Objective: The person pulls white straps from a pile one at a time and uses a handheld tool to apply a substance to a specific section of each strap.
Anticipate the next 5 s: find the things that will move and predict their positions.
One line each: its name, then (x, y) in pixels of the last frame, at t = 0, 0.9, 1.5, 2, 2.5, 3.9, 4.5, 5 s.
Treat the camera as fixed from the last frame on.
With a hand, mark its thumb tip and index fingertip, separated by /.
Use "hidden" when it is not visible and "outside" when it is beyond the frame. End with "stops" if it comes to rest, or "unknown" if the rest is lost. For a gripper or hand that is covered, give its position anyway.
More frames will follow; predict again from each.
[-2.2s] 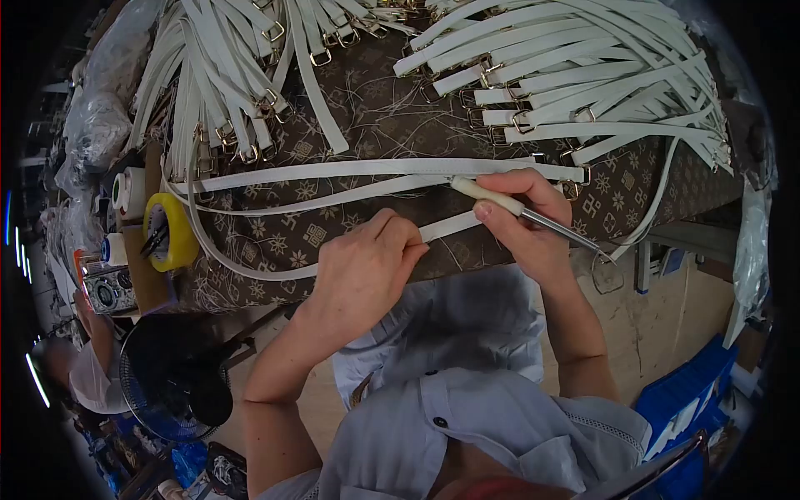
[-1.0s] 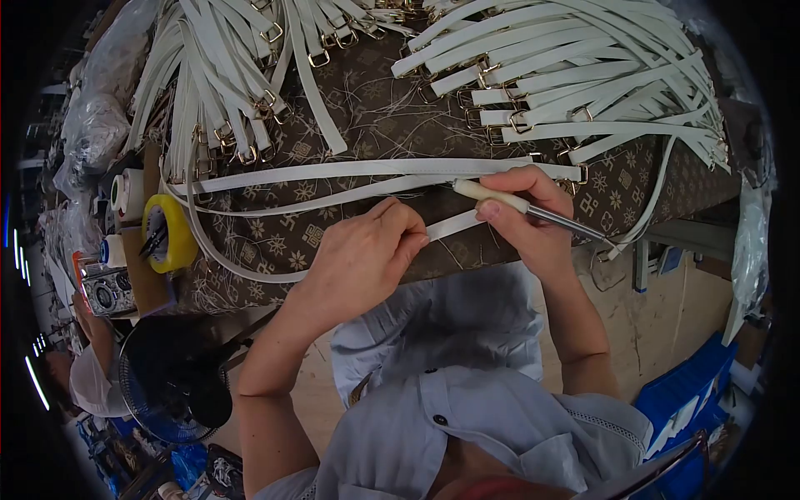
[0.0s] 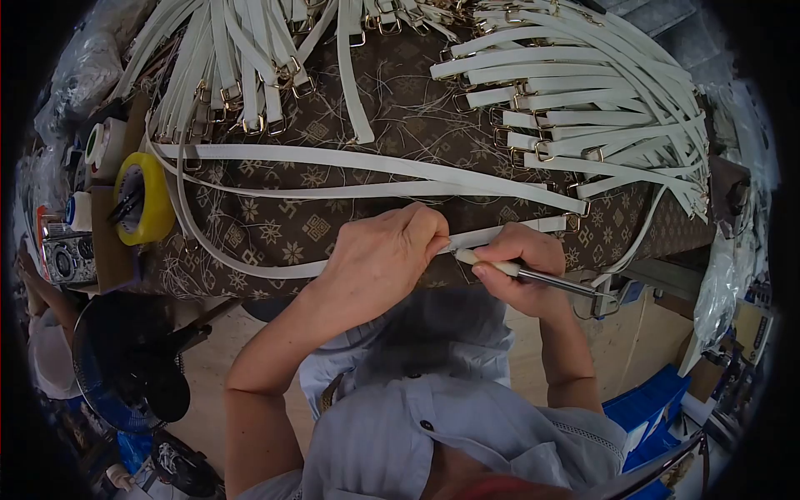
metal applicator tool with cream grip: (520, 272) (516, 270) (516, 270) (516, 270) (542, 257) (524, 257) (514, 261) (511, 260)
right hand: (473, 271)/(481, 258) (469, 269)/(478, 256) (469, 269)/(477, 256) (468, 269)/(477, 253) (494, 252)/(502, 240) (478, 255)/(484, 242) (466, 261)/(478, 246) (465, 260)/(475, 244)

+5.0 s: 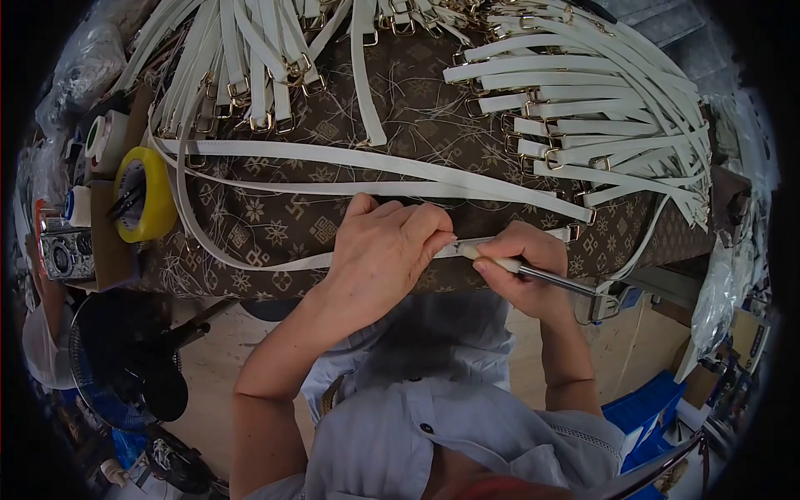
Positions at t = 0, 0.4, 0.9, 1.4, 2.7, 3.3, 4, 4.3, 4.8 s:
metal applicator tool with cream grip: (520, 267) (520, 268) (518, 267) (518, 267) (534, 263) (516, 276) (500, 270) stops
white strap with gold buckles: (381, 255) (381, 255) (381, 255) (382, 256) (371, 260) (369, 256) (364, 256) stops
left hand: (448, 237)/(438, 230) (447, 237)/(435, 230) (447, 237)/(435, 230) (447, 238)/(434, 231) (393, 269)/(395, 233) (411, 245)/(407, 238) (411, 239)/(408, 232) (413, 240)/(408, 235) (418, 246)/(418, 238)
right hand: (474, 266)/(485, 251) (474, 266)/(484, 251) (472, 265)/(484, 251) (473, 265)/(484, 251) (484, 258)/(490, 246) (466, 269)/(475, 255) (453, 267)/(463, 253) stops

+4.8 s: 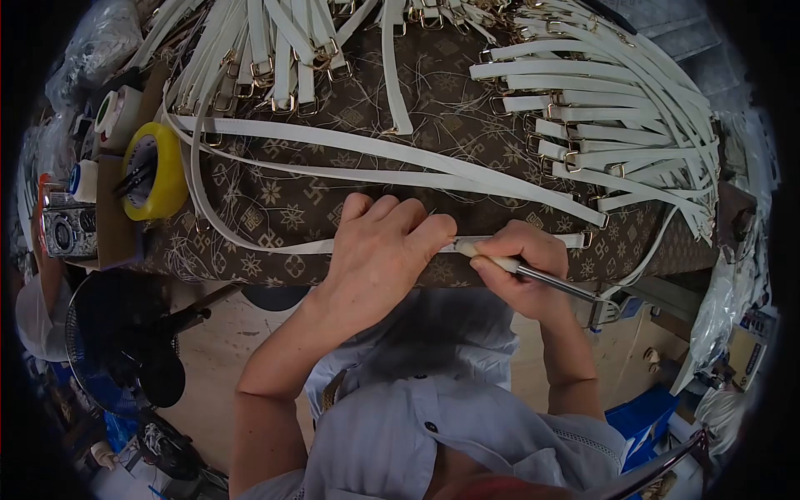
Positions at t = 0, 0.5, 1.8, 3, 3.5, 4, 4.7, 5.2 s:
metal applicator tool with cream grip: (518, 267) (517, 267) (566, 251) (649, 271) (706, 261) (711, 249) (652, 313) (584, 294)
white strap with gold buckles: (381, 246) (383, 246) (383, 245) (417, 192) (359, 218) (344, 196) (388, 205) (385, 222)
white strap with gold buckles: (406, 154) (406, 154) (406, 154) (406, 154) (487, 165) (510, 139) hidden hidden
left hand: (438, 239)/(439, 230) (438, 240)/(440, 232) (432, 272)/(429, 230) (235, 183)/(221, 144) (239, 185)/(248, 165) (231, 153)/(254, 115) (394, 230)/(407, 206) (407, 234)/(425, 211)
right hand: (471, 264)/(483, 250) (471, 262)/(484, 248) (522, 242)/(530, 229) (632, 235)/(651, 229) (703, 232)/(709, 222) (706, 216)/(711, 212) (641, 285)/(646, 261) (562, 267)/(573, 248)

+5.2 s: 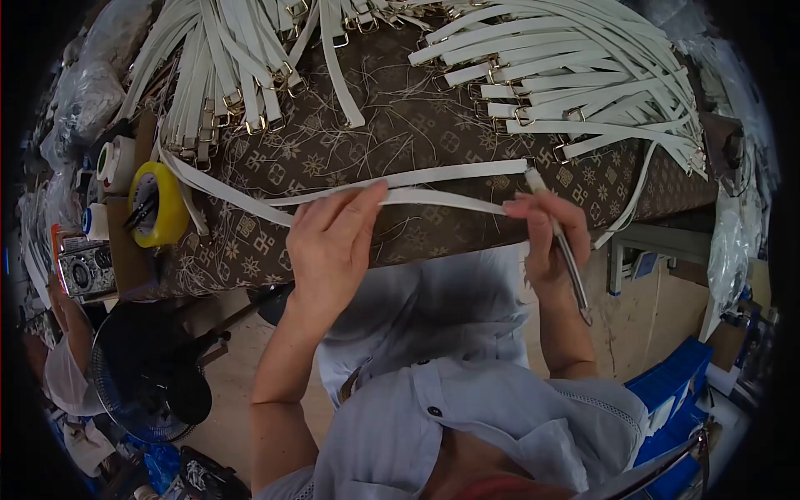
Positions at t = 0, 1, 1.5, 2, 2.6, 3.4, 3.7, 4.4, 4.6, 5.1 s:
metal applicator tool with cream grip: (559, 235) (522, 197) (525, 200) (532, 199) (530, 201) (534, 204) (520, 225) (467, 243) stops
white strap with gold buckles: (350, 203) (359, 206) (359, 207) (363, 213) (366, 219) (360, 215) (358, 214) (345, 216) stops
white strap with gold buckles: (338, 191) (338, 191) (343, 202) (348, 205) (349, 207) (341, 205) stops
left hand: (375, 212)/(383, 186) (389, 215)/(394, 198) (393, 227)/(394, 204) (415, 229)/(414, 214) (417, 237)/(412, 207) (396, 209)/(389, 199) stops
right hand: (530, 213)/(535, 192) (485, 189)/(477, 171) (492, 194)/(484, 176) (497, 190)/(491, 172) (495, 194)/(490, 176) (505, 193)/(491, 175) (503, 236)/(473, 209) (430, 246)/(428, 227) stops

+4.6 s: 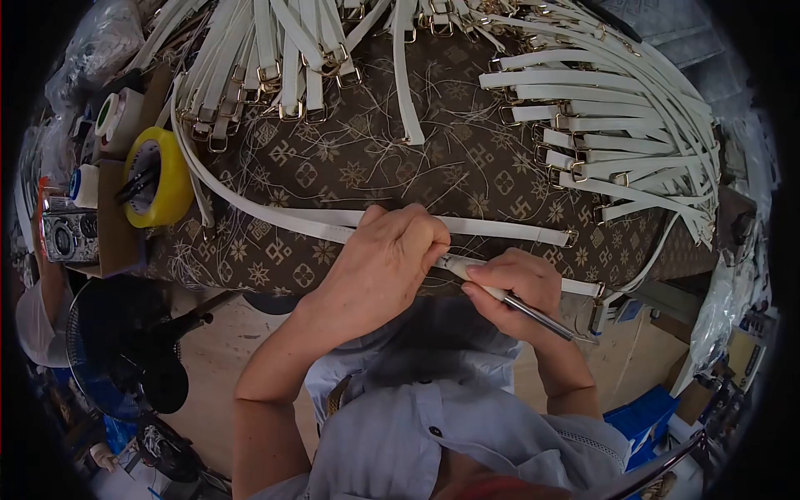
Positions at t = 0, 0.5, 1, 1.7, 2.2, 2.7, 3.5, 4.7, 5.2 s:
metal applicator tool with cream grip: (505, 296) (504, 294) (503, 294) (503, 295) (503, 294) (567, 290) (532, 291) (521, 284) (521, 285)
white strap with gold buckles: (381, 244) (377, 243) (376, 243) (377, 243) (378, 242) (399, 231) (403, 229) (391, 225) (392, 225)
left hand: (439, 248)/(436, 238) (440, 249)/(436, 238) (439, 248)/(435, 241) (435, 249)/(433, 242) (436, 247)/(432, 240) (457, 264)/(453, 233) (469, 230)/(456, 219) stops
right hand: (464, 289)/(469, 272) (463, 287)/(469, 270) (462, 286)/(468, 266) (461, 286)/(468, 269) (462, 286)/(470, 269) (533, 284)/(540, 268) (490, 281)/(501, 265) (480, 273)/(490, 257) (479, 275)/(490, 258)

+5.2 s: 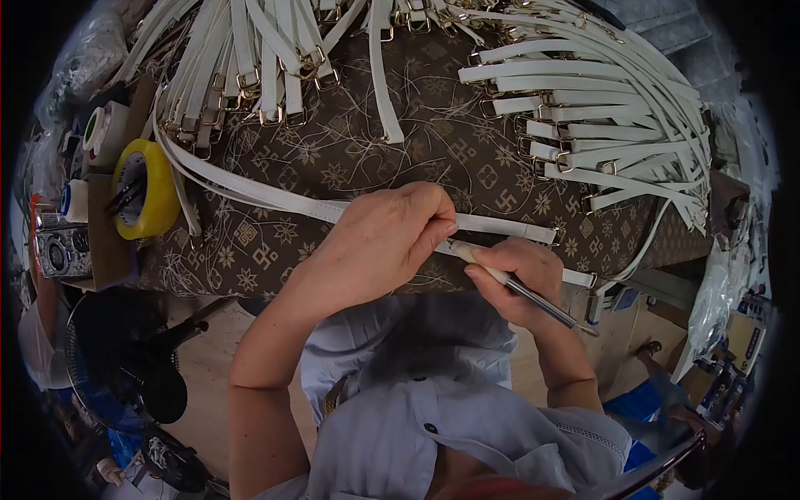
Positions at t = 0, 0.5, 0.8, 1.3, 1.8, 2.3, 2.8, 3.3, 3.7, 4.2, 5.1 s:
metal applicator tool with cream grip: (509, 279) (509, 280) (510, 280) (541, 280) (559, 266) (553, 296) (557, 279) (515, 294) stops
white strap with gold buckles: (375, 225) (376, 226) (376, 226) (382, 227) (385, 248) (384, 260) (395, 258) (389, 259) stops
left hand: (449, 226)/(436, 217) (449, 226)/(437, 216) (451, 226)/(437, 216) (423, 245)/(421, 220) (406, 255)/(410, 240) (414, 276)/(422, 263) (448, 269)/(447, 254) (443, 257)/(435, 250) (447, 258)/(440, 248) (452, 261)/(444, 251) (444, 249)/(435, 245)
right hand: (466, 271)/(476, 253) (466, 270)/(476, 251) (467, 268)/(477, 252) (496, 273)/(509, 257) (518, 249)/(528, 237) (517, 279)/(527, 267) (521, 264)/(530, 250) (472, 288)/(482, 276) stops

